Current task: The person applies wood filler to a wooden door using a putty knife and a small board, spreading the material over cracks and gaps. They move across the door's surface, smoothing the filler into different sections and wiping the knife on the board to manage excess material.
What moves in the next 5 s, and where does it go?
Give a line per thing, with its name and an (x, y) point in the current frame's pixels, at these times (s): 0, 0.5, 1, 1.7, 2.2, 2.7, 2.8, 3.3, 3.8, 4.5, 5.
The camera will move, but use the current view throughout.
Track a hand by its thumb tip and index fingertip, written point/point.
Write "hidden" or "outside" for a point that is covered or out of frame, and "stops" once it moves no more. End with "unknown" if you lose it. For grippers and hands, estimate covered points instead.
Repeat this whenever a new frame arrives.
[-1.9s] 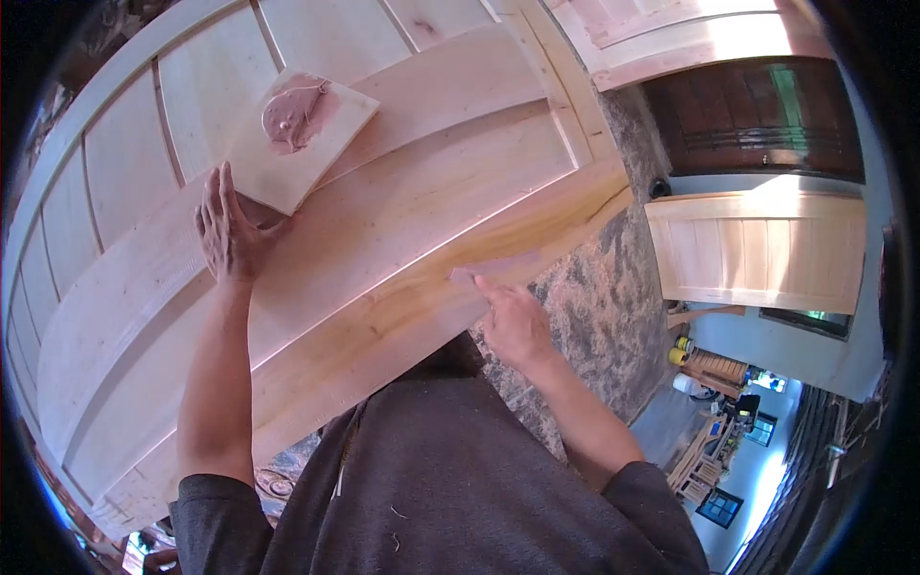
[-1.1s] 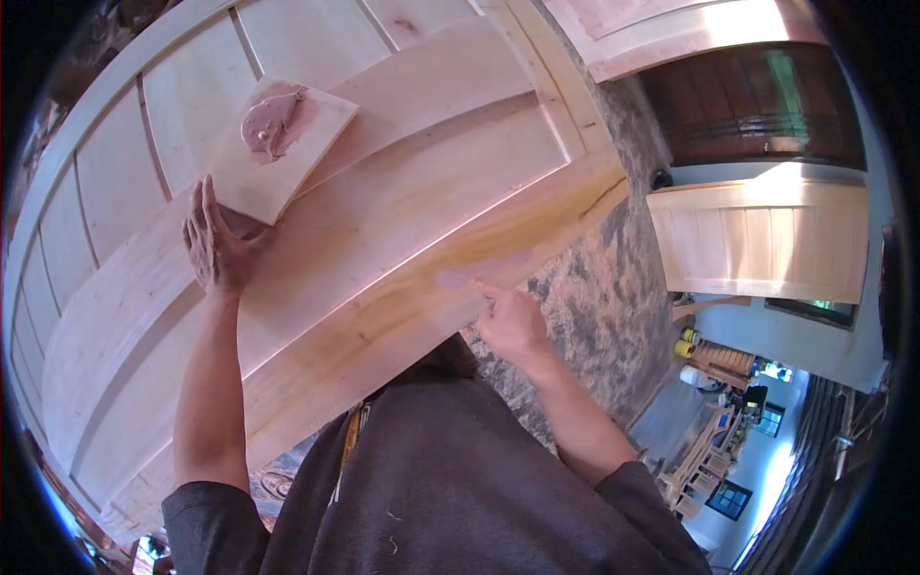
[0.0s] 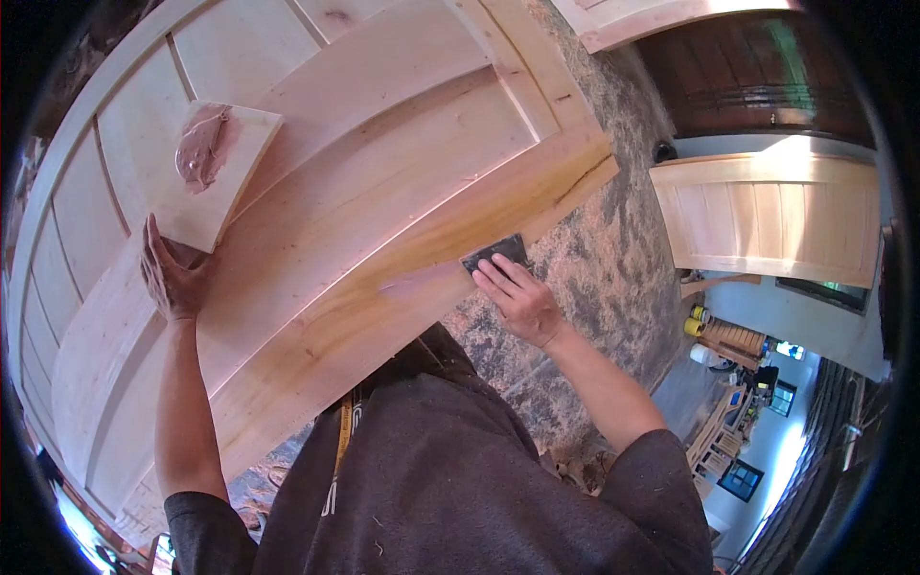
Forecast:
flat dark metal putty knife: (494, 256) (489, 282) (466, 267) (510, 250) (517, 244) (522, 246) (531, 236) (513, 247) (467, 277) (456, 297) (427, 281)
right hand: (500, 294)/(481, 273) (512, 300)/(488, 282) (474, 306)/(472, 270) (524, 278)/(513, 253) (521, 279)/(504, 259) (533, 273)/(510, 255) (539, 269)/(516, 251) (530, 271)/(516, 245) (475, 313)/(459, 283) (464, 325)/(447, 299) (430, 323)/(431, 287)

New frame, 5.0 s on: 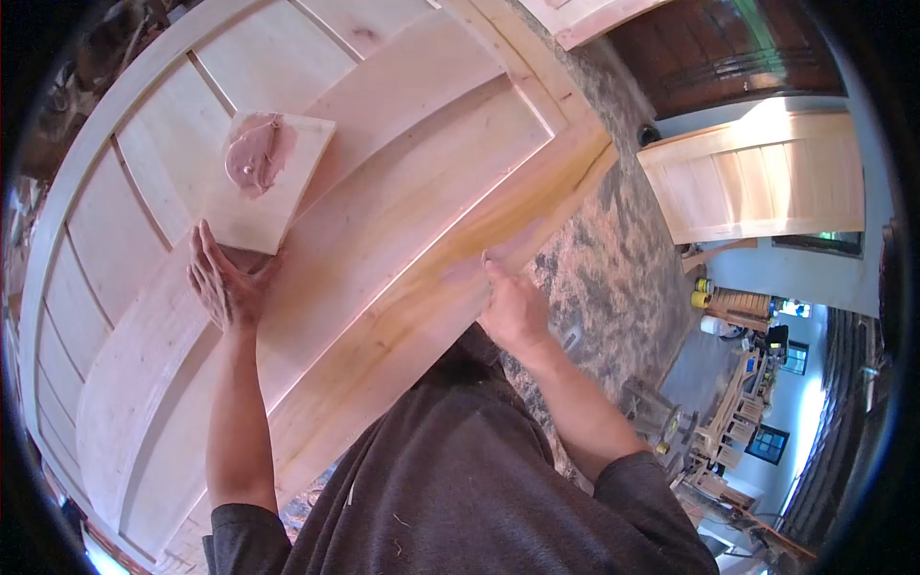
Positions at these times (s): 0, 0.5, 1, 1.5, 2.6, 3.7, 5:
small wooden board with pink filler: (266, 181) (266, 182) (266, 180) (267, 178) (545, 119) (551, 113) (457, 50)
flat dark metal putty knife: (489, 260) (485, 268) (478, 289) (509, 296) (641, 217) (583, 109) (609, 161)
left hand: (277, 252)/(201, 220) (275, 249)/(201, 221) (275, 250)/(200, 221) (274, 256)/(200, 220) (572, 171)/(490, 126) (539, 160)/(531, 92) (447, 99)/(406, 41)
right hand: (498, 295)/(492, 265) (493, 301)/(475, 276) (496, 313)/(475, 291) (521, 319)/(506, 291) (653, 213)/(643, 202) (604, 119)/(585, 114) (620, 186)/(606, 175)

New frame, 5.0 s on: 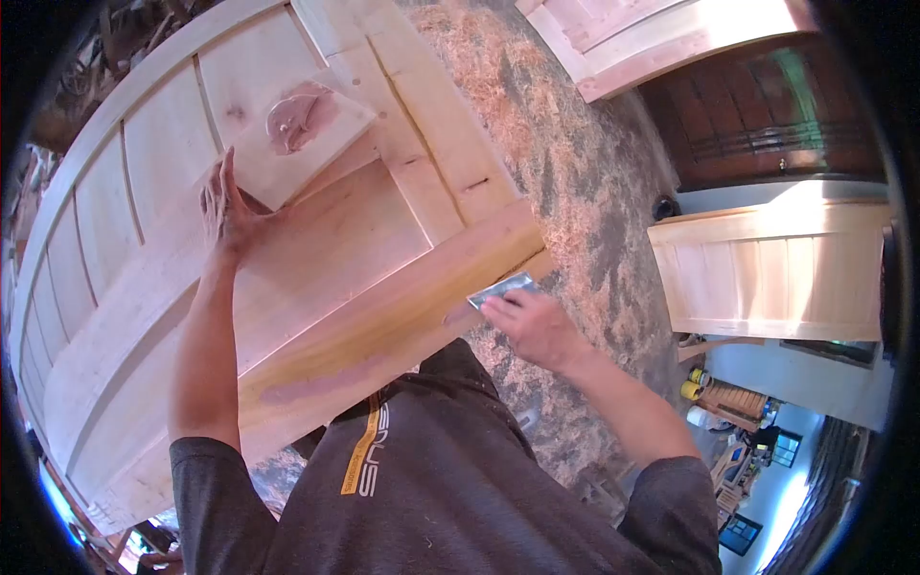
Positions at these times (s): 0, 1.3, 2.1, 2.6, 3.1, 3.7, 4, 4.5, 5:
flat dark metal putty knife: (500, 292) (453, 319) (543, 270) (548, 227) (536, 214) (528, 232) (557, 180) (534, 213) (561, 256)
right hand: (507, 331)/(489, 313) (468, 351)/(455, 323) (555, 300)/(536, 281) (553, 241)/(544, 221) (545, 222)/(532, 209) (531, 215)/(536, 223) (565, 182)/(557, 169) (565, 227)/(541, 221) (572, 283)/(553, 267)

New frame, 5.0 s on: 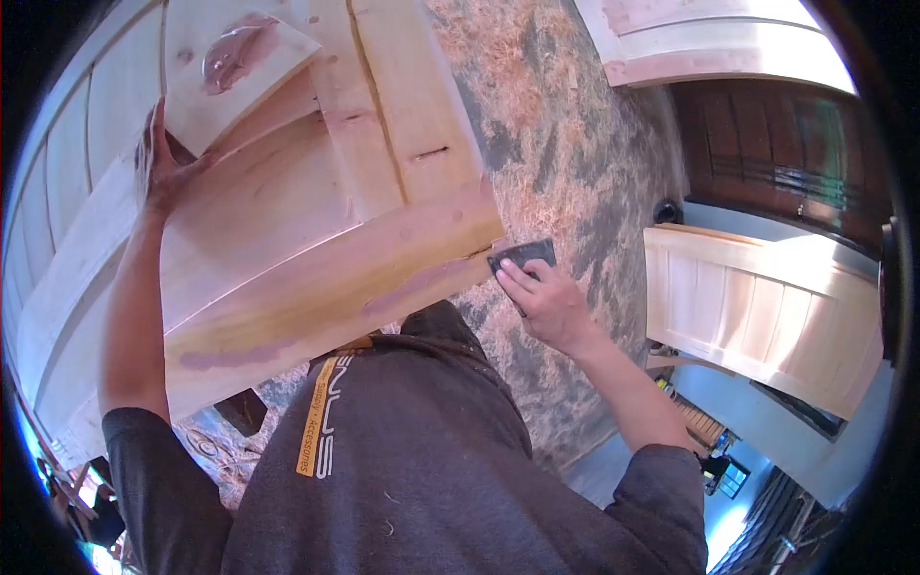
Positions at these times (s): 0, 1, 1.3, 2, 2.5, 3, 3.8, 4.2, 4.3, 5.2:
small wooden board with pink filler: (239, 83) (170, 89) (167, 88) (225, 79) (231, 79) (228, 80) (232, 78) (227, 81) (227, 82) (217, 84)
flat dark metal putty knife: (520, 259) (260, 12) (244, 27) (516, 254) (511, 259) (505, 255) (519, 272) (495, 264) (481, 272) (469, 297)
right hand: (526, 295)/(507, 271) (270, 12)/(260, 13) (256, 23)/(240, 35) (533, 293)/(509, 261) (522, 287)/(514, 257) (515, 295)/(495, 267) (520, 306)/(502, 281) (500, 297)/(498, 264) (483, 302)/(481, 271) (486, 327)/(469, 297)

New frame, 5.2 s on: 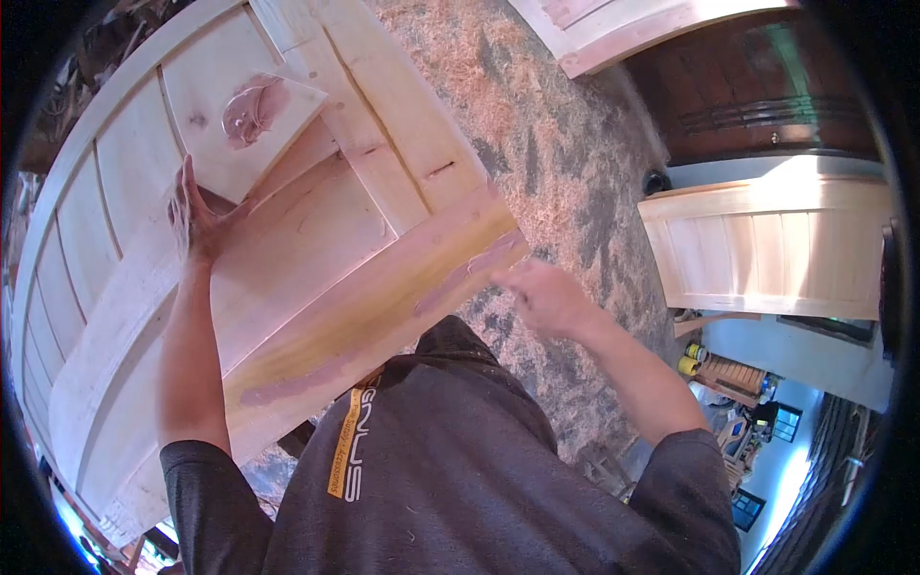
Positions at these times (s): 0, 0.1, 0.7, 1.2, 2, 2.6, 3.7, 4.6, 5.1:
small wooden board with pink filler: (254, 135) (254, 133) (259, 135) (257, 134) (253, 134) (258, 136) (297, 77) stops
flat dark metal putty knife: (502, 279) (514, 254) (415, 317) (537, 254) (445, 319) (645, 232) (474, 130) (428, 286) (466, 296)
left hand: (247, 197)/(187, 154) (245, 198)/(187, 155) (248, 198)/(186, 156) (248, 196)/(185, 156) (248, 197)/(185, 157) (323, 155)/(227, 191) (466, 374)/(473, 367) (549, 233)/(548, 229) (500, 294)/(492, 285)
right hand: (523, 300)/(502, 279) (524, 280)/(510, 253) (425, 346)/(414, 317) (541, 272)/(527, 246) (477, 337)/(453, 314) (663, 230)/(642, 207) (477, 105)/(442, 128) (436, 251)/(448, 281) (461, 265)/(470, 293)

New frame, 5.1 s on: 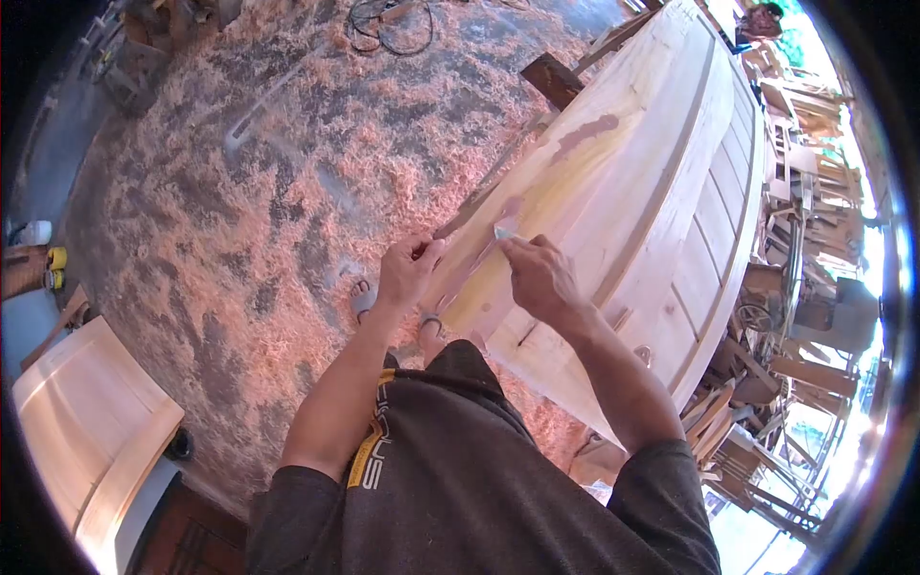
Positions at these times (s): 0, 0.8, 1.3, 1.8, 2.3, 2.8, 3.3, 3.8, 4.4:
flat dark metal putty knife: (506, 234) (533, 212) (507, 258) (502, 278) (559, 337) (581, 443) (573, 420) (550, 420) (539, 386)
left hand: (436, 244)/(437, 251) (318, 382)/(317, 384) (330, 343)/(330, 344) (332, 342)/(329, 341) (329, 319)/(327, 319) (430, 200)/(428, 222) (458, 230)/(452, 239) (389, 240)/(383, 246) (372, 233)/(352, 244)
right hand: (524, 262)/(500, 238) (552, 231)/(533, 211) (528, 277)/(502, 257) (517, 295)/(499, 272) (557, 367)/(557, 335) (586, 451)/(581, 442) (567, 411)/(581, 418) (544, 423)/(559, 421) (550, 407)/(545, 390)

